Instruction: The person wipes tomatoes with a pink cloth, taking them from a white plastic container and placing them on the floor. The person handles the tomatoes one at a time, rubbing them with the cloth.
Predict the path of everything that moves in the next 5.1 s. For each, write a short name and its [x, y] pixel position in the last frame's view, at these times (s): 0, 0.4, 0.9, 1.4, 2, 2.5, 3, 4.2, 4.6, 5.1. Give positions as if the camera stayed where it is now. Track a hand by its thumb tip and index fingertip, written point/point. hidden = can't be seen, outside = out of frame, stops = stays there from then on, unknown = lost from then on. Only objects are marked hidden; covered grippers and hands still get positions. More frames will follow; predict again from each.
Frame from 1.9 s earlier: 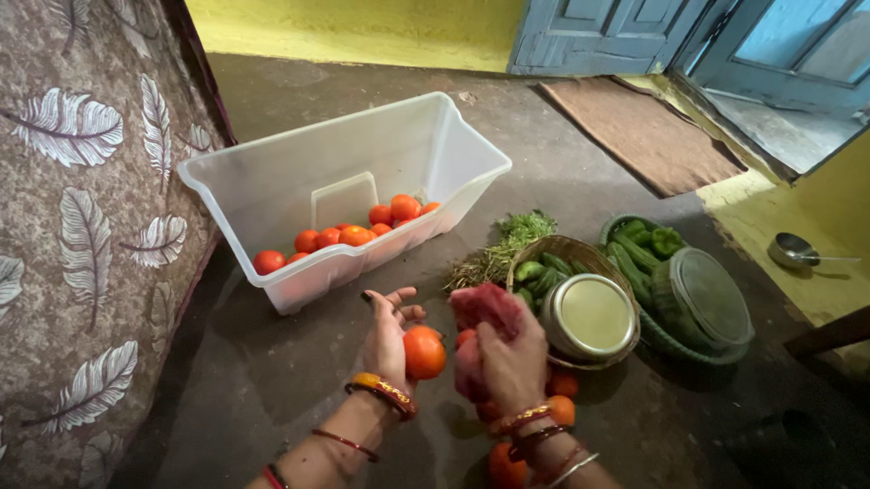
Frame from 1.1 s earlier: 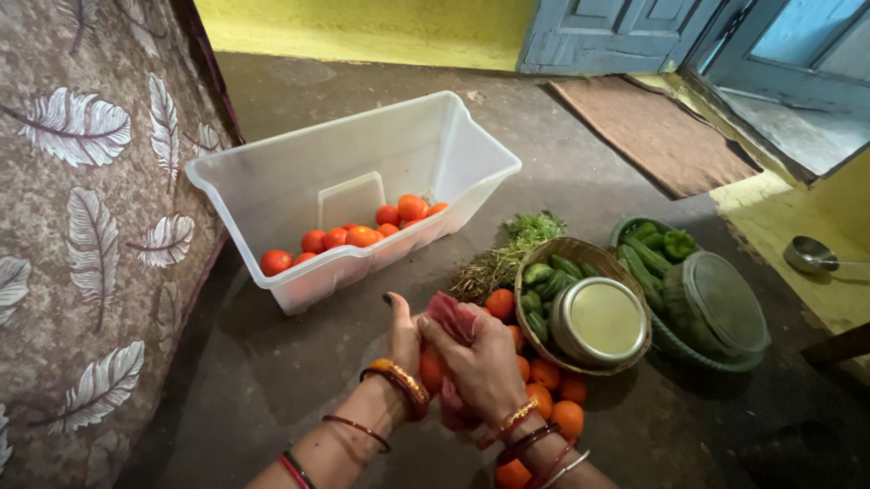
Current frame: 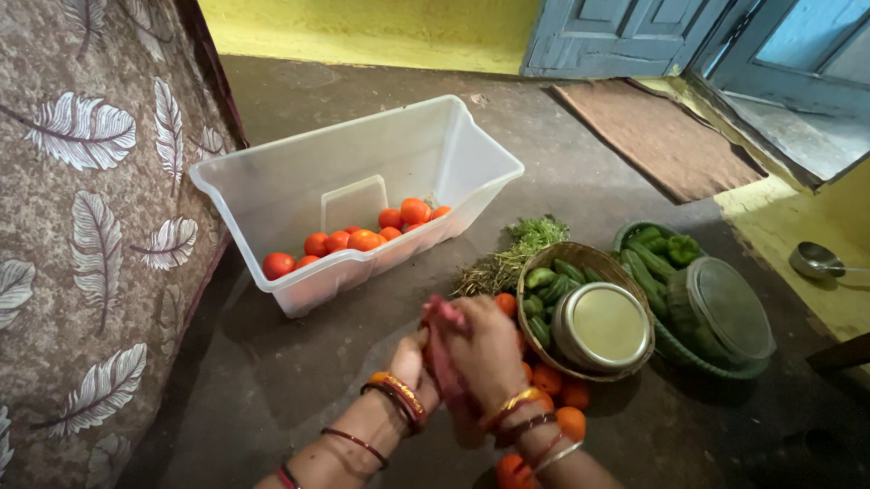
pink cloth: [449, 356] [476, 351] [471, 354] [468, 358] [561, 338] [572, 378] [572, 373] [547, 366] [522, 371] [509, 371]
red tomato: [420, 292] [423, 246] hidden hidden [353, 225] stops
red tomato: hidden hidden hidden hidden [478, 342] [492, 349] [504, 355] [507, 372] hidden hidden
left hand: [429, 325]/[455, 316] [426, 258]/[439, 237] [406, 233]/[407, 218] [423, 232]/[392, 241] [459, 294]/[468, 264] [486, 355]/[492, 338] [505, 340]/[506, 340] [488, 357]/[499, 353] [489, 370]/[498, 361] [481, 342]/[497, 339]
right hand: [441, 321]/[448, 311] [478, 304]/[484, 304] [471, 312]/[475, 311] [465, 313]/[470, 314] [549, 291]/[527, 291] [596, 329]/[558, 331] [586, 348]/[574, 340] [557, 326]/[526, 328] [504, 354]/[496, 339] [510, 384]/[511, 355]

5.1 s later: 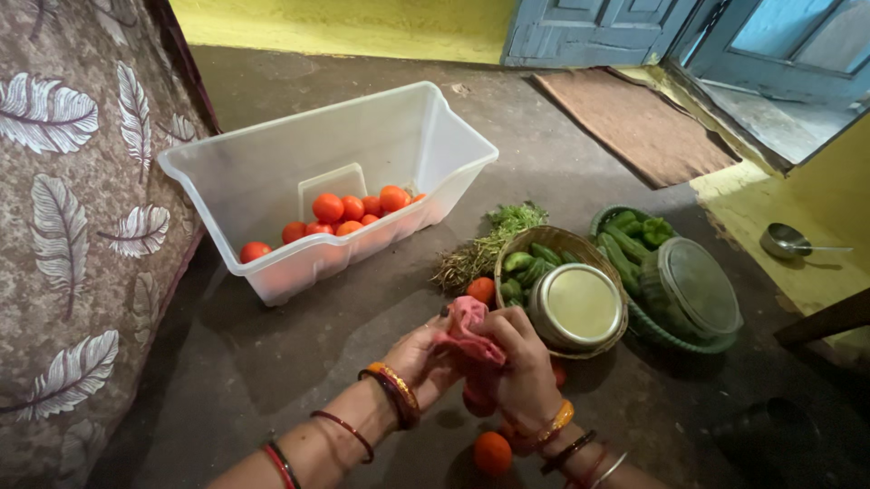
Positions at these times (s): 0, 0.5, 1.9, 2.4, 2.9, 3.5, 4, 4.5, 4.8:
pink cloth: [472, 340] [439, 350] [448, 352] [490, 362] [440, 342] [472, 350] [488, 356] [478, 349] [502, 340]
red tomato: hidden hidden hidden [465, 371] [460, 365] [454, 358] [445, 348] hidden hidden
left hand: [448, 315]/[465, 313] [453, 346]/[472, 322] [448, 341]/[467, 333] [458, 350]/[479, 340] [448, 332]/[463, 324] [449, 341]/[468, 334] [438, 329]/[455, 328] [388, 210]/[374, 207] [367, 234]/[366, 222]
right hand: [473, 352]/[473, 324] [465, 385]/[449, 348] [452, 380]/[441, 333] [485, 339]/[471, 339] [460, 381]/[440, 324] [466, 329]/[451, 313] [480, 336]/[474, 340] [473, 327]/[472, 341] [506, 309]/[500, 304]

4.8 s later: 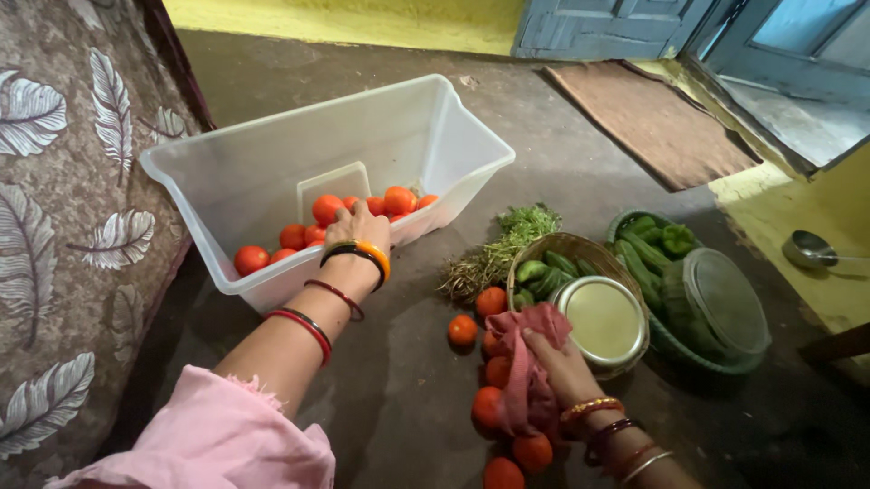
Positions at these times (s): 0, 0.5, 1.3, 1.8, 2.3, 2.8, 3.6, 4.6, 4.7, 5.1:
pink cloth: [525, 364] [543, 363] [542, 390] [456, 390] [499, 364] [482, 395] [507, 377] [504, 375] [509, 377] [509, 368]
small red tomato: [462, 330] [473, 331] [470, 341] [475, 362] [483, 391] [482, 388] [481, 382] [484, 391] [490, 393] [500, 393]
left hand: [378, 246]/[377, 232] [461, 326]/[467, 313] [481, 354]/[470, 323] [491, 405]/[487, 370] [485, 422]/[485, 364] [493, 418]/[484, 372] [490, 406]/[490, 360] [487, 421]/[485, 377] [494, 424]/[489, 375] [490, 405]/[495, 356]
right hand: [530, 331]/[522, 323] [561, 329]/[546, 331] [561, 361]/[538, 363] [491, 426]/[474, 391] [507, 356]/[487, 354] [498, 397]/[485, 372] [497, 369]/[490, 360] [504, 356]/[485, 350] [514, 359]/[487, 353] [503, 357]/[497, 336]

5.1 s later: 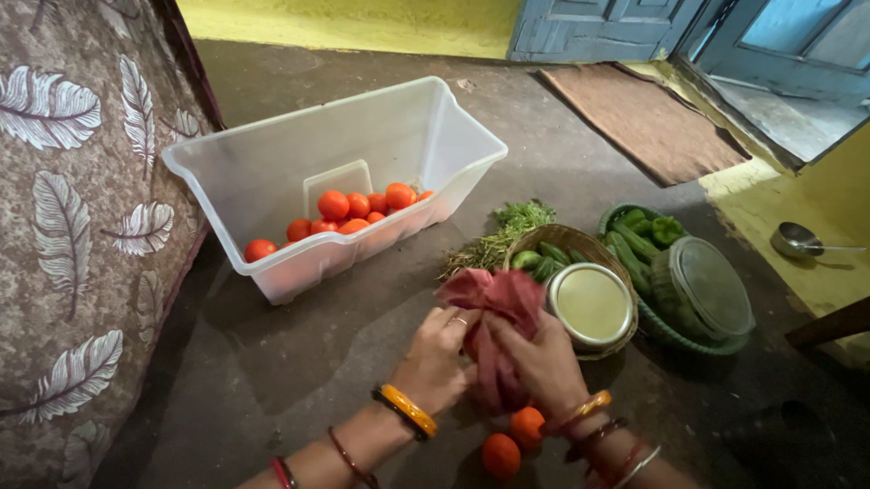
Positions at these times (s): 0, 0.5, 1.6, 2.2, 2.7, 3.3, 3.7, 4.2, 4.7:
pink cloth: [495, 329] [507, 344] [508, 320] [480, 336] [514, 318] [459, 342] [483, 339] [480, 348] [515, 347]
small red tomato: [486, 348] [498, 345] [469, 349] [460, 338] [453, 331] [436, 294] [424, 269] hidden hidden
left hand: [478, 361]/[482, 315] [492, 372]/[494, 318] [452, 338]/[476, 316] [462, 337]/[473, 321] [432, 319]/[453, 313] [446, 330]/[469, 326] [423, 272]/[430, 247] [379, 221]/[383, 211] [398, 224]/[406, 215]
right hand: [490, 318]/[485, 301] [514, 320]/[480, 319] [508, 307]/[497, 298] [485, 326]/[472, 313] [517, 309]/[506, 296] [452, 355]/[445, 309] [484, 321]/[482, 309] [480, 326]/[478, 325] [510, 325]/[509, 314]

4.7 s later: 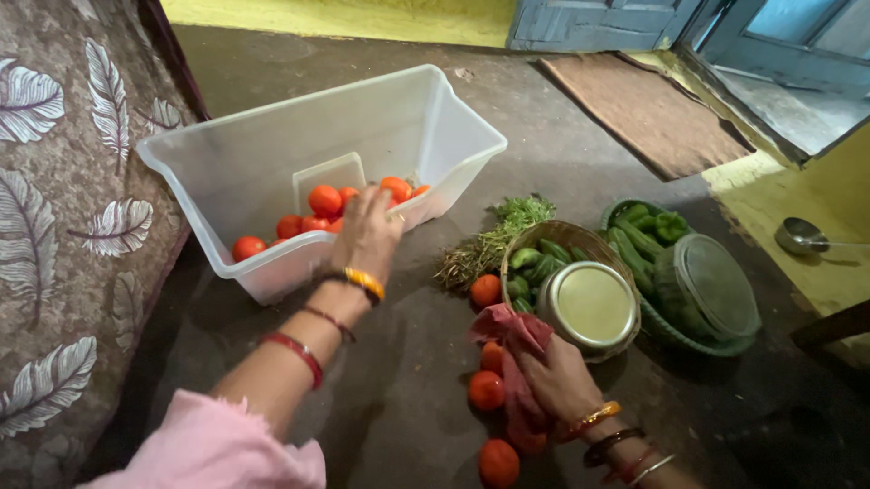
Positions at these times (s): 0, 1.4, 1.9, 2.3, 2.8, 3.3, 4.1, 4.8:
pink cloth: [517, 360] [524, 344] [513, 362] [419, 403] [469, 348] [429, 370] [497, 353] [482, 343]
large red tomato: [487, 391] [456, 361] [441, 370] hidden hidden hidden [455, 361] [479, 369]
left hand: [392, 229]/[400, 219] [464, 390]/[462, 333] [427, 369]/[440, 332] [442, 356]/[459, 329] [446, 359]/[452, 332] [473, 358]/[489, 355] [447, 357]/[450, 336] [452, 353]/[473, 344]
right hand: [511, 337]/[510, 324] [550, 320]/[530, 313] [531, 323]/[512, 313] [455, 430]/[431, 391] [482, 349]/[474, 322] [455, 411]/[433, 367] [513, 329]/[490, 320] [488, 330]/[465, 332]

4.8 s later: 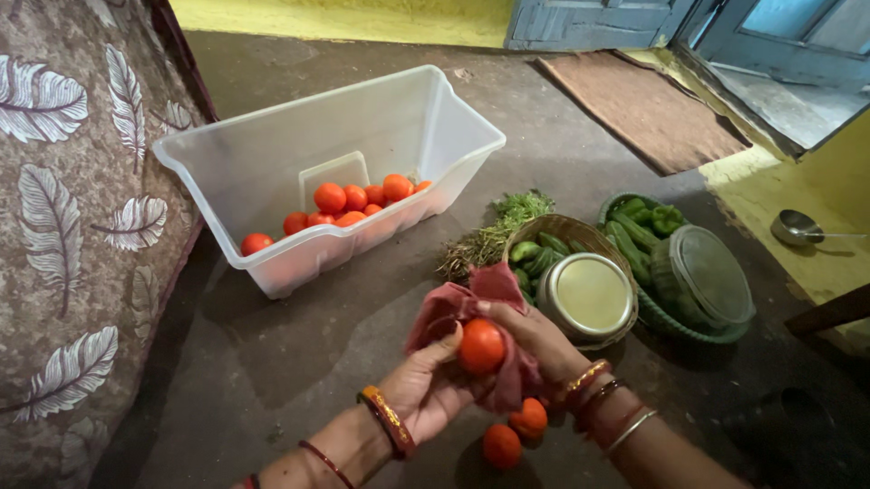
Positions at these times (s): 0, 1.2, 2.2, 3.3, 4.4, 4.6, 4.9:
pink cloth: [483, 319] [484, 325] [493, 339] [446, 357] [472, 340] [499, 396] [515, 310]
large red tomato: [480, 346] [475, 352] [471, 360] hidden [462, 362] [486, 358] [457, 338]
left hand: [454, 330]/[475, 323] [456, 331]/[467, 325] [451, 337]/[473, 333] [444, 309]/[482, 319] [444, 324]/[471, 347] [464, 316]/[501, 348] [435, 311]/[461, 312]
right hand: [488, 307]/[467, 310] [486, 312]/[468, 310] [486, 322]/[470, 319] [473, 382]/[454, 348] [470, 318]/[457, 320] [478, 356]/[467, 352] [528, 279]/[518, 276]

